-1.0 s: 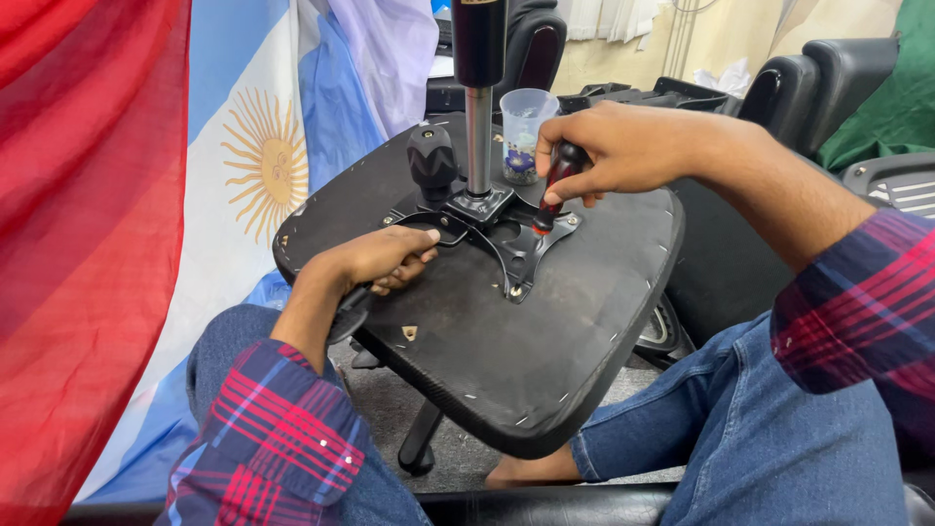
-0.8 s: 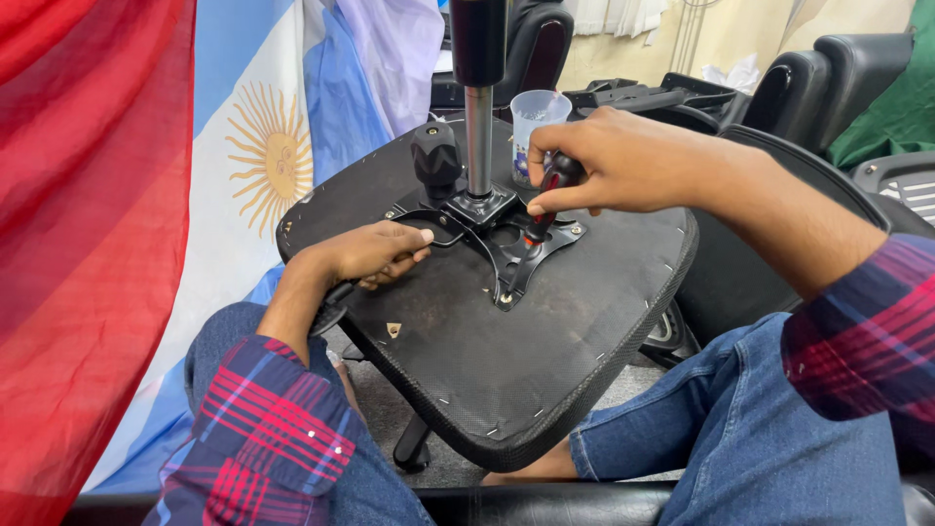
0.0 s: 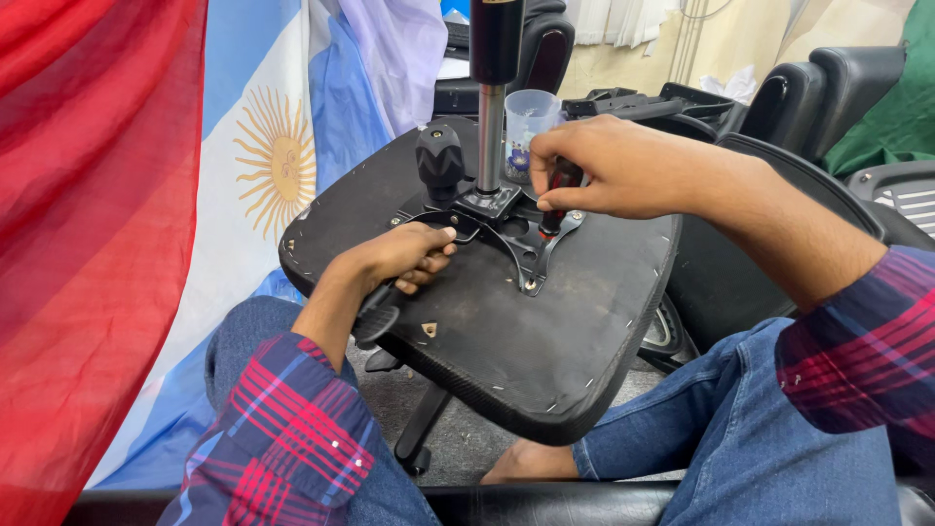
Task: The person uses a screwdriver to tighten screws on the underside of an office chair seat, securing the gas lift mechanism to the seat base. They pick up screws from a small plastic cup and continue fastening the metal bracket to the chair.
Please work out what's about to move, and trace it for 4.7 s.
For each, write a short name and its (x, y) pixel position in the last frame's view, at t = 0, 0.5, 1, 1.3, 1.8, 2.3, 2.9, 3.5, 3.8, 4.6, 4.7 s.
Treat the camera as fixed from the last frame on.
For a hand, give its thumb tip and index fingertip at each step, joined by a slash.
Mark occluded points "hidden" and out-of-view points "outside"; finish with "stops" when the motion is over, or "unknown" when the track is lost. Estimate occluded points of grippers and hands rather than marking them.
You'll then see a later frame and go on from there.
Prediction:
red and black screwdriver: (554, 216) (574, 199) (594, 180) (596, 173) (595, 190) (555, 196) (536, 251) stops
clear plastic cup of screws: (527, 129) (527, 129) (527, 129) (527, 129) (527, 129) (527, 129) (556, 137) (570, 151) (486, 197) outside outside
black office chair seat with gas lift: (485, 263) (477, 241) (489, 229) (490, 221) (486, 236) (495, 247) stops
left hand: (450, 231)/(441, 255) (512, 252)/(514, 203) (523, 238)/(485, 190) (506, 235)/(496, 185) (484, 241)/(505, 219) (541, 220)/(525, 217) (524, 263)/(526, 236) (536, 248)/(518, 198) (502, 250)/(461, 179) outside/(37, 499) outside
right hand: (535, 205)/(544, 189) (568, 186)/(571, 164) (594, 164)/(596, 148) (598, 159)/(605, 146) (595, 165)/(621, 164) (559, 183)/(565, 175) (540, 155)/(586, 91) (549, 170)/(575, 111) (476, 228)/(477, 140) outside/(5, 466) outside/(29, 498)

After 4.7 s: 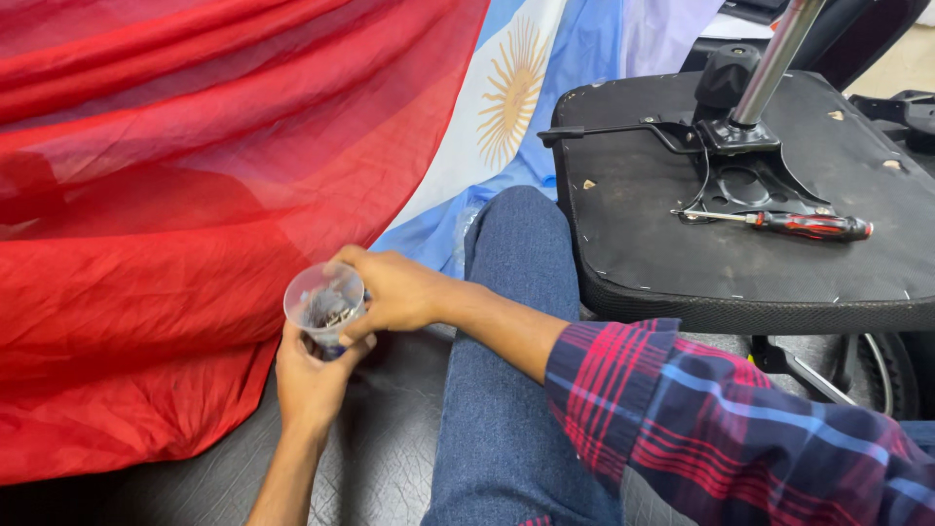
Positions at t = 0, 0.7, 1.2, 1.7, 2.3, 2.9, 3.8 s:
red and black screwdriver: (783, 224) (783, 224) (783, 224) (791, 221) (886, 193) (904, 184) (858, 148)
clear plastic cup of screws: (326, 308) (342, 354) (342, 354) hidden hidden hidden hidden
black office chair seat with gas lift: (751, 190) (751, 190) (751, 190) (741, 193) (720, 186) (726, 178) (728, 173)
left hand: (369, 340)/(327, 296) (375, 346)/(292, 271) (621, 185)/(611, 114) (681, 225)/(723, 196) (750, 231)/(769, 196) (768, 216)/(767, 204) (766, 213)/(763, 204)
right hand: (346, 340)/(327, 271) (373, 332)/(357, 254) (655, 197)/(660, 147) (822, 243)/(821, 216) (921, 208)/(902, 181) outside/(926, 166) (867, 136)/(887, 114)

